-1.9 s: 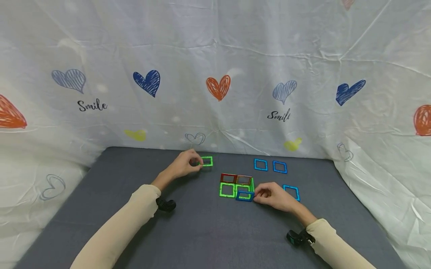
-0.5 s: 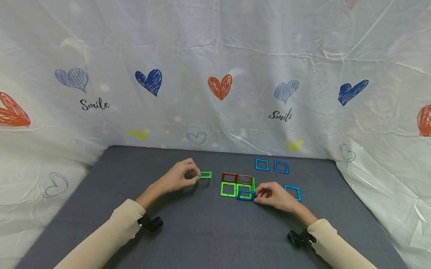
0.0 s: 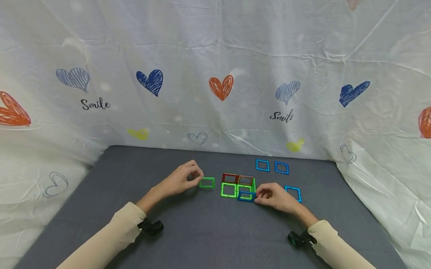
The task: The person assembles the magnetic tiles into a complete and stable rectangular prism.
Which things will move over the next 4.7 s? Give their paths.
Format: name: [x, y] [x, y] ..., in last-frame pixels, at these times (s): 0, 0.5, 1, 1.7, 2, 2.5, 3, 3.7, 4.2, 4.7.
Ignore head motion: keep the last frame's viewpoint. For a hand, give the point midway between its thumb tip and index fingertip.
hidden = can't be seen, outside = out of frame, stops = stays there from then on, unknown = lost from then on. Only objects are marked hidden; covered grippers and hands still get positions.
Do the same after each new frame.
green square magnetic tile: [207, 182] [211, 184] [217, 190] [225, 193] [228, 194] stops
left hand: [200, 180] [205, 182] [211, 186] [219, 188] [221, 189] [224, 190] [222, 192] stops

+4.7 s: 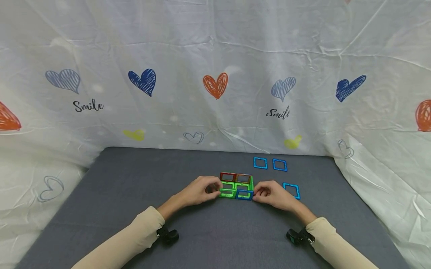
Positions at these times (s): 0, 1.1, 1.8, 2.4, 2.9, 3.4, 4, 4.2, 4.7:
left hand: [220, 193] [219, 194] [210, 181] [208, 178] [218, 167] [226, 165] [247, 163] [251, 164] [254, 167]

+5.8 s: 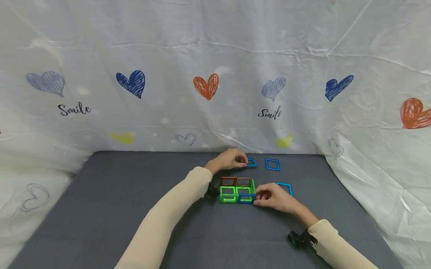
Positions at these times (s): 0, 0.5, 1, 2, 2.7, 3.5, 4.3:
blue square magnetic tile: [251, 162] [247, 156] [228, 154] [202, 165] [199, 178] [202, 183] [210, 185]
left hand: [245, 165] [242, 151] [222, 148] [196, 160] [192, 173] [195, 178] [204, 181]

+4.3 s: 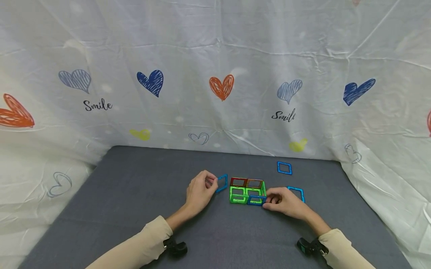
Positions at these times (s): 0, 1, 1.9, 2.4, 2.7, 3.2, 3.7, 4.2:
blue square magnetic tile: [222, 184] [225, 186] [227, 188] [229, 190] stops
left hand: [215, 180] [218, 185] [223, 191] [227, 193] [228, 193] [230, 194] [231, 196] [229, 200]

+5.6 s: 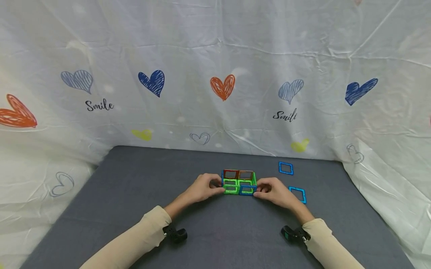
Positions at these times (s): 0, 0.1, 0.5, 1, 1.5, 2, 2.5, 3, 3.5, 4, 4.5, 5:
blue square magnetic tile: [298, 195] [298, 195] [298, 195] [298, 195] [298, 195] [298, 195] [298, 195] [298, 195] [298, 195] [300, 196] [300, 191] [289, 185]
right hand: [252, 193] [252, 193] [252, 193] [255, 191] [278, 184] [295, 190] [298, 198] [297, 201] [300, 203] [302, 204] [301, 199] [292, 192]

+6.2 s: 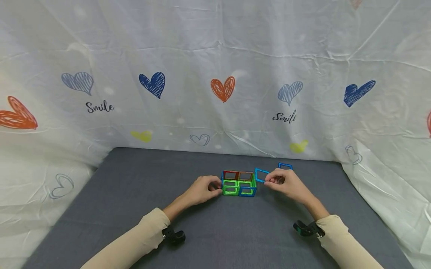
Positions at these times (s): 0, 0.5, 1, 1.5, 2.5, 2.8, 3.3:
blue square magnetic tile: [263, 176] [252, 176] [249, 177] stops
right hand: [265, 184] [255, 184] [251, 185] stops

